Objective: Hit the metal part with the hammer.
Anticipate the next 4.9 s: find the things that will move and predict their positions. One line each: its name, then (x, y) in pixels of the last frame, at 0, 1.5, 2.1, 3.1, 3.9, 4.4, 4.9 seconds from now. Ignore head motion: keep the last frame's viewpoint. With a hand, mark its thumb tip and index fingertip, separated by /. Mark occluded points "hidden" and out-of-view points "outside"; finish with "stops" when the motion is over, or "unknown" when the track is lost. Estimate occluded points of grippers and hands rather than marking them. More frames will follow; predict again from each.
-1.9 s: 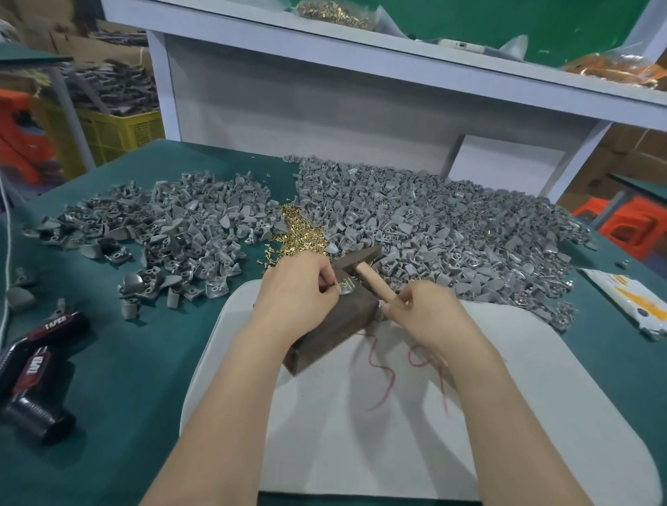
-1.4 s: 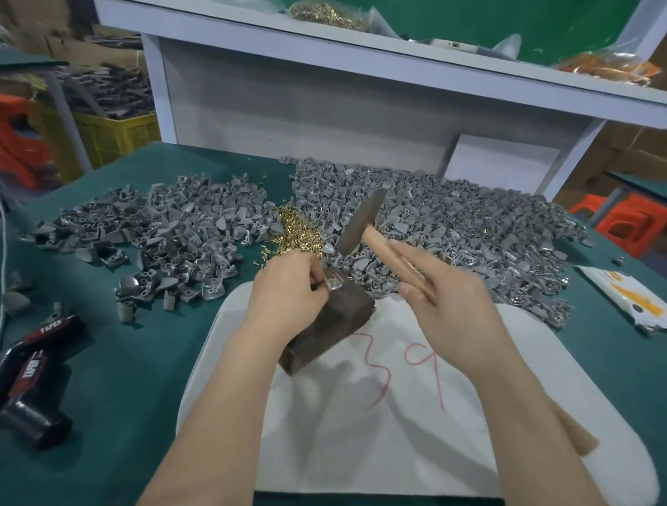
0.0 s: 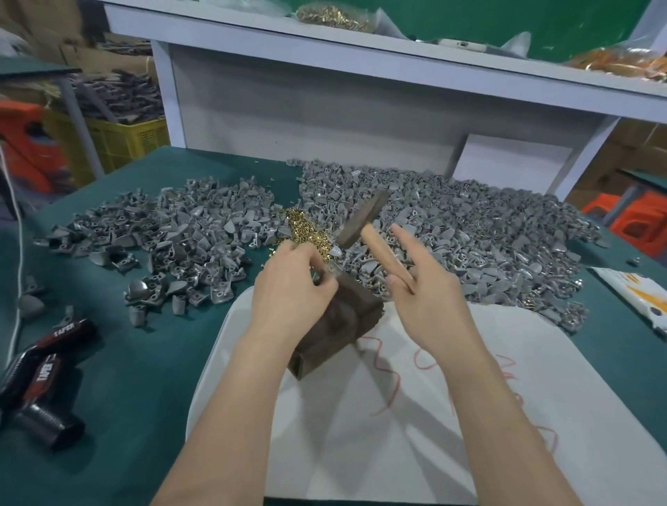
hammer with wooden handle: (432, 308) (451, 336) (443, 335) (438, 331) hidden hidden (426, 337)
small gray metal clip: (321, 274) (319, 275) (315, 282) (318, 275) (335, 263) (217, 223) hidden
left hand: (329, 270)/(325, 271) (312, 260)/(318, 264) (304, 261)/(310, 266) (312, 272)/(316, 268) (337, 266)/(340, 253) (220, 229)/(214, 212) (203, 243)/(193, 229)
right hand: (395, 278)/(387, 228) (397, 298)/(374, 256) (384, 300)/(358, 248) (393, 290)/(377, 253) (333, 266)/(328, 259) (272, 240)/(266, 227) (245, 254)/(248, 249)

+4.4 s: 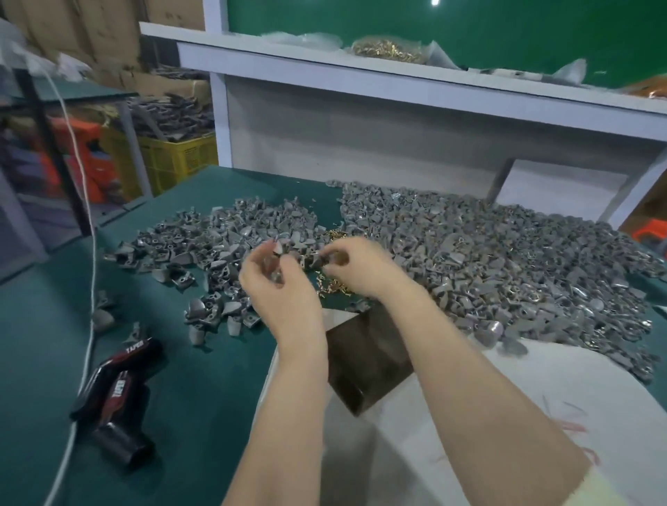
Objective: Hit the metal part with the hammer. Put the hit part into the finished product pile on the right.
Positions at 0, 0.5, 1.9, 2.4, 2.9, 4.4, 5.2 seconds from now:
small gray metal clip: hidden (301, 272) (295, 257) (305, 256) (378, 275) (394, 319) (393, 318)
left hand: (280, 255)/(277, 240) (261, 268)/(254, 254) (277, 243)/(287, 259) (298, 251)/(301, 255) (373, 270)/(376, 261) (388, 317)/(392, 319) (388, 312)/(391, 315)
right hand: (323, 265)/(316, 251) (295, 277)/(297, 272) (305, 266)/(296, 255) (326, 292)/(327, 292) (384, 252)/(385, 269) (403, 309)/(398, 309) (397, 308)/(393, 310)

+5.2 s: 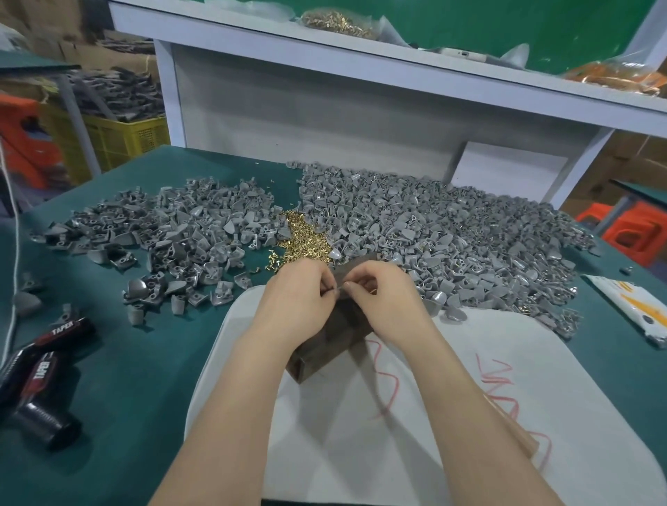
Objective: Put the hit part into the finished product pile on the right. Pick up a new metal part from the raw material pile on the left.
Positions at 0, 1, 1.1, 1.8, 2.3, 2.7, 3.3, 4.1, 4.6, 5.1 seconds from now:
hammer with wooden handle: (434, 347) (434, 347) (434, 347) (434, 347) (434, 347) (434, 347) (431, 341) (470, 324) (463, 342) (436, 344)
right hand: (345, 281)/(340, 283) (346, 280)/(342, 282) (347, 282)/(341, 283) (345, 280)/(340, 283) (346, 280)/(344, 286) (345, 276)/(345, 282) (386, 303)/(391, 316) (409, 293)/(383, 239) (395, 304)/(372, 256) (382, 278)/(390, 262)

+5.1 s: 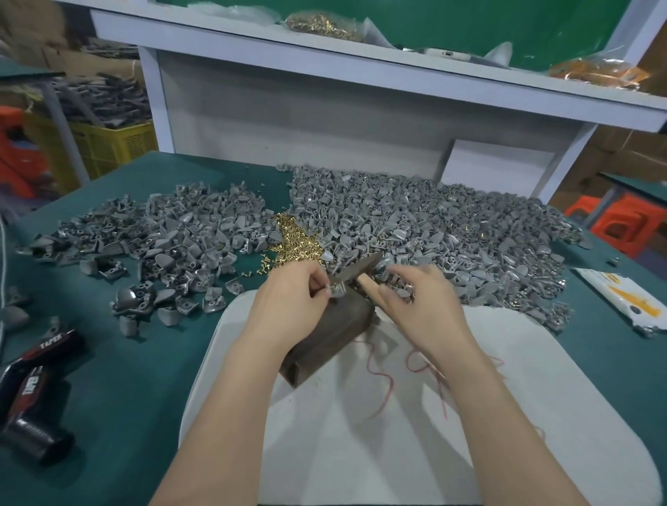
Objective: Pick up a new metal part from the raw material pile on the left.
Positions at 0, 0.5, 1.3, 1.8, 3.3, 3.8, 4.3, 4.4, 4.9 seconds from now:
hammer with wooden handle: (429, 342) (431, 344) (431, 344) (431, 344) (431, 344) (431, 344) (431, 344) (429, 342) (452, 311)
small gray metal clip: hidden hidden (281, 235) (248, 233) (335, 295) (336, 294) (341, 294) (339, 294) (329, 287)
left hand: (328, 284)/(331, 284) (248, 230)/(246, 214) (279, 239)/(283, 224) (238, 231)/(240, 226) (335, 289)/(335, 294) (337, 291)/(334, 294) (333, 290)/(333, 298) (329, 289)/(329, 295) (320, 285)/(321, 291)
right hand: (374, 279)/(381, 263) (326, 223)/(333, 183) (289, 222)/(285, 226) (299, 274)/(299, 260) (343, 285)/(339, 291) (342, 281)/(341, 287) (389, 296)/(391, 304) (383, 313)/(393, 324) (399, 285)/(381, 225)

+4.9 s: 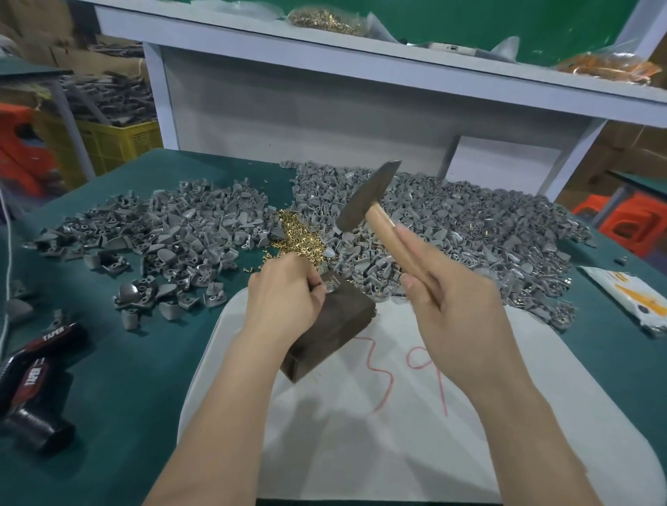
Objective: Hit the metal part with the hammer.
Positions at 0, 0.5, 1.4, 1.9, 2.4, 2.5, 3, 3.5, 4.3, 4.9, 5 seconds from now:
hammer with wooden handle: (453, 308) (459, 342) (425, 341) stops
small gray metal clip: hidden hidden hidden hidden hidden hidden (274, 224) (210, 226) (345, 287) (337, 291) (337, 292)
left hand: (321, 281)/(322, 287) (320, 284)/(326, 287) (324, 271)/(327, 273) (239, 227)/(237, 212) (181, 248)/(177, 234) (186, 247)/(180, 231) (269, 223)/(269, 218) (199, 225)/(206, 227) (346, 282)/(341, 284) (335, 289)/(336, 290) (336, 289)/(336, 290)
right hand: (400, 281)/(381, 219) (388, 300)/(352, 259) (374, 271)/(375, 255) (348, 220)/(358, 184) (230, 259)/(225, 257) (235, 259)/(228, 256) (280, 220)/(277, 225) (267, 268)/(263, 262) (370, 271)/(369, 268) (338, 282)/(333, 280) (337, 285)/(333, 284)

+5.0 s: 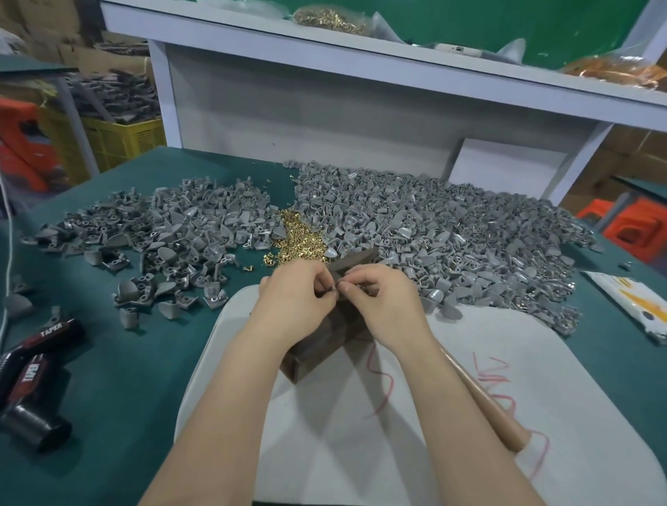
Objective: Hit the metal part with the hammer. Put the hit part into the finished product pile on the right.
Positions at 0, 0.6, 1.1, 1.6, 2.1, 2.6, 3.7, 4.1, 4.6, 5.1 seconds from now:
hammer with wooden handle: (431, 342) (431, 342) (431, 342) (431, 342) (431, 342) (431, 342) (431, 342) (431, 342) (452, 320) (467, 305)
left hand: (338, 290)/(337, 291) (337, 288)/(334, 293) (340, 290)/(334, 295) (340, 287)/(334, 293) (337, 288)/(334, 293) (338, 287)/(335, 293) (340, 287)/(333, 290) (339, 287)/(335, 292) (326, 282)/(325, 286) (328, 284)/(325, 289)
right hand: (339, 286)/(335, 284) (340, 285)/(337, 289) (342, 285)/(341, 288) (341, 280)/(339, 282) (350, 279)/(340, 272) (344, 285)/(336, 283) (343, 280)/(339, 281) (382, 276)/(383, 270) (409, 286)/(399, 239) (422, 283)/(411, 222)

